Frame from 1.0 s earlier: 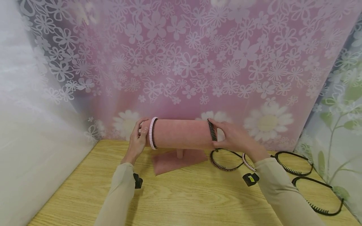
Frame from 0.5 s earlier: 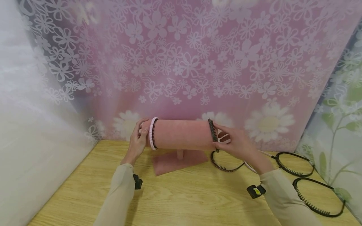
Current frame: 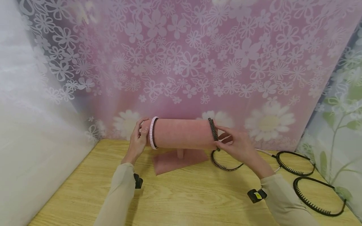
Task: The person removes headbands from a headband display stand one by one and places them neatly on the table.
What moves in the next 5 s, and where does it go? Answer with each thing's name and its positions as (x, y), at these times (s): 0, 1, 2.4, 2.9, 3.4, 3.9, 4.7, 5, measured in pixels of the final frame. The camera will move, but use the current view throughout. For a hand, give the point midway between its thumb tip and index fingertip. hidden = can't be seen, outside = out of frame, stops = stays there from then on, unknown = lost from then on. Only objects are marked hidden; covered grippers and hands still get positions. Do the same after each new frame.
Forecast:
black toothed headband: (214, 132) (216, 131) (237, 147) (243, 156) (250, 168) (256, 179) (264, 189) (267, 189)
right hand: (218, 135) (222, 136) (241, 156) (246, 166) (251, 179) (256, 190) (263, 201) (266, 201)

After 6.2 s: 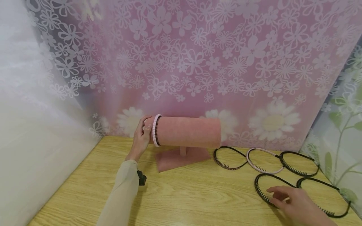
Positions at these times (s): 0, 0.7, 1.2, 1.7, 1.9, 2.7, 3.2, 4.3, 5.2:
right hand: (270, 195) (262, 171) (252, 159) (245, 150) (240, 149) (223, 141) (213, 135) (183, 129) (165, 127)

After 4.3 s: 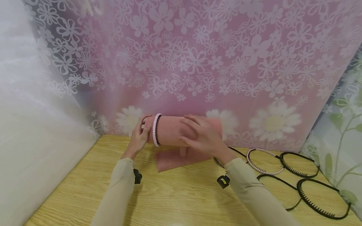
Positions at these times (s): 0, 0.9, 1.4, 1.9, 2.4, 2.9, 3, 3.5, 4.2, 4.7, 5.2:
pink headband with black teeth: (157, 130) (157, 130) (156, 130) (156, 130) (160, 130) (164, 131) (165, 131) (168, 131) (175, 131) (177, 131) (180, 131)
right hand: (184, 129) (165, 127) (160, 127) (160, 127) (164, 125) (167, 124) (168, 124) (170, 126) (178, 124) (180, 124) (183, 125)

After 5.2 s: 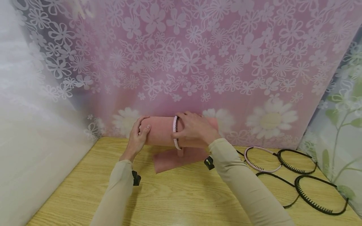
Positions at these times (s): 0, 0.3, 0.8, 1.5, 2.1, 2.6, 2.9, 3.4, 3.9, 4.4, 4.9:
pink headband with black teeth: (176, 132) (177, 132) (180, 133) (188, 133) (193, 133) (194, 133) (196, 133) (199, 133) (203, 133) (205, 133) (207, 133)
right hand: (179, 125) (180, 126) (183, 126) (190, 126) (195, 126) (196, 127) (198, 127) (201, 126) (204, 127) (206, 126) (208, 127)

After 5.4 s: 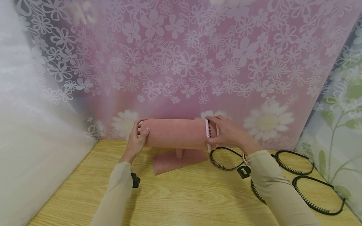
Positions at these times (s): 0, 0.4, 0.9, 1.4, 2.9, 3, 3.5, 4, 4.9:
pink headband with black teeth: (209, 134) (210, 135) (212, 135) (212, 133) (214, 132) (215, 132) (219, 133) (223, 136) (229, 154)
right hand: (209, 129) (210, 129) (212, 129) (214, 129) (220, 139) (221, 139) (223, 141) (228, 147) (233, 167)

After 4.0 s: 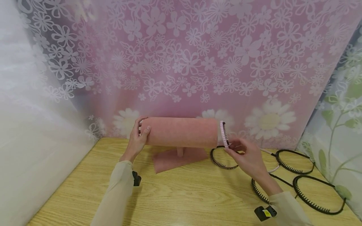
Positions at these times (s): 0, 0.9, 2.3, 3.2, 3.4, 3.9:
pink headband with black teeth: (224, 135) (230, 153) (229, 182) stops
right hand: (229, 146) (234, 166) (227, 198) (222, 196) stops

